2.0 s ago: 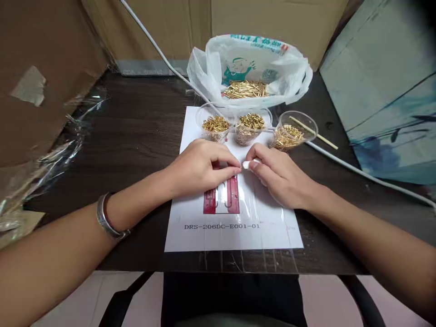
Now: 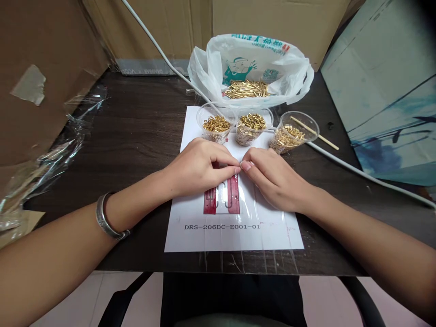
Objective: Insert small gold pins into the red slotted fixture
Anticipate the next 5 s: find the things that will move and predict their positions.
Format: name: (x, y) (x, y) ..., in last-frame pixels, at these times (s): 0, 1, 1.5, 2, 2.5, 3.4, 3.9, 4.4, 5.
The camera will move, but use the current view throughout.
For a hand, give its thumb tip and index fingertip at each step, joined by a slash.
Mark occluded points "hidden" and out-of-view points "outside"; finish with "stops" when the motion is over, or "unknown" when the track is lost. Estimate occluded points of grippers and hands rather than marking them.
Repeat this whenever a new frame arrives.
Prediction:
crumpled white tissue: (243, 164) (247, 163) (262, 167) (259, 162) (256, 158) (242, 165) (245, 165) (248, 165) (252, 166)
right hand: (242, 162)/(249, 174) (243, 164)/(247, 170) (247, 176)/(248, 180) unknown

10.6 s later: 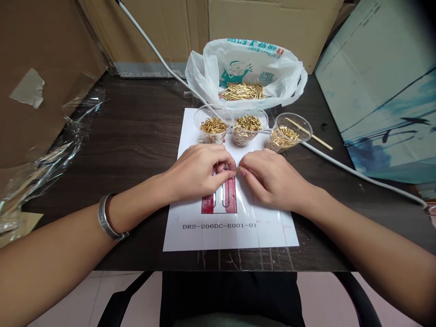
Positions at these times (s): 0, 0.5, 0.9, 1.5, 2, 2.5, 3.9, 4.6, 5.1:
crumpled white tissue: hidden (258, 164) (256, 166) (281, 171) (279, 177) (252, 78) (214, 112) (242, 114) (268, 115)
left hand: (231, 172)/(231, 172) (242, 167)/(240, 164) (244, 165)/(244, 164) (244, 168)/(245, 163) (245, 167)/(252, 163) (247, 179)/(245, 187) (243, 177)/(233, 186) (242, 157)/(236, 179) (243, 161)/(237, 165)
right hand: (242, 172)/(247, 178) (255, 170)/(251, 172) (253, 173)/(248, 172) (254, 169)/(253, 168) (251, 178)/(247, 180) (242, 93)/(251, 84) (221, 119)/(213, 124) (259, 160)/(247, 160) (262, 126)/(246, 125)

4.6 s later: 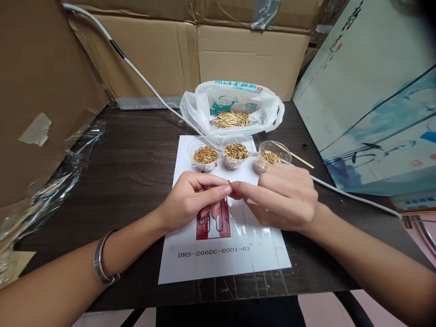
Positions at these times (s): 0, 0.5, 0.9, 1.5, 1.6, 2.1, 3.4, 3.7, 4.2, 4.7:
crumpled white tissue: (230, 146) (252, 147) (235, 144) (242, 148) (246, 145) (256, 187) (250, 187) stops
small gold pin sleeve: hidden hidden hidden hidden (231, 147) (230, 186) hidden hidden hidden hidden
left hand: (231, 188)/(228, 207) (233, 189)/(228, 192) (231, 187)/(228, 195) (231, 191)/(229, 190) (232, 192)/(229, 191) (226, 188)/(227, 189) (226, 196)/(230, 195) stops
right hand: (246, 189)/(236, 190) (248, 156)/(235, 155) (235, 151)/(233, 153) (239, 149)/(231, 153) (243, 148)/(233, 151) (236, 187)/(232, 187) (227, 192)/(227, 193) (228, 192)/(228, 193) (225, 195)/(227, 195) (228, 192)/(232, 195)

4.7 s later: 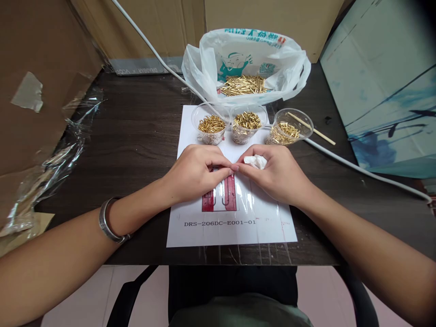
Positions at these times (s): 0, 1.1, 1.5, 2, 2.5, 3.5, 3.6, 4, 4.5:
crumpled white tissue: (255, 162) (244, 162) (244, 162) (242, 160) (243, 163) (250, 164) stops

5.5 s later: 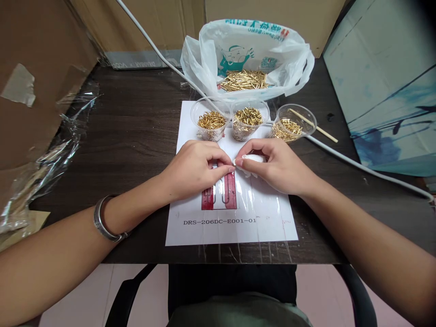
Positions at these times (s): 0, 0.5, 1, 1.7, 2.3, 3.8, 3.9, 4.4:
crumpled white tissue: (253, 160) (252, 160) (252, 161) (252, 161) (252, 163) (355, 110) (331, 113) (310, 112)
right hand: (242, 163)/(238, 165) (240, 163)/(237, 165) (239, 164)/(238, 164) (239, 164)/(238, 166) (239, 166)/(239, 167) (307, 117)/(298, 118) (295, 122)/(294, 122) (282, 124)/(285, 124)

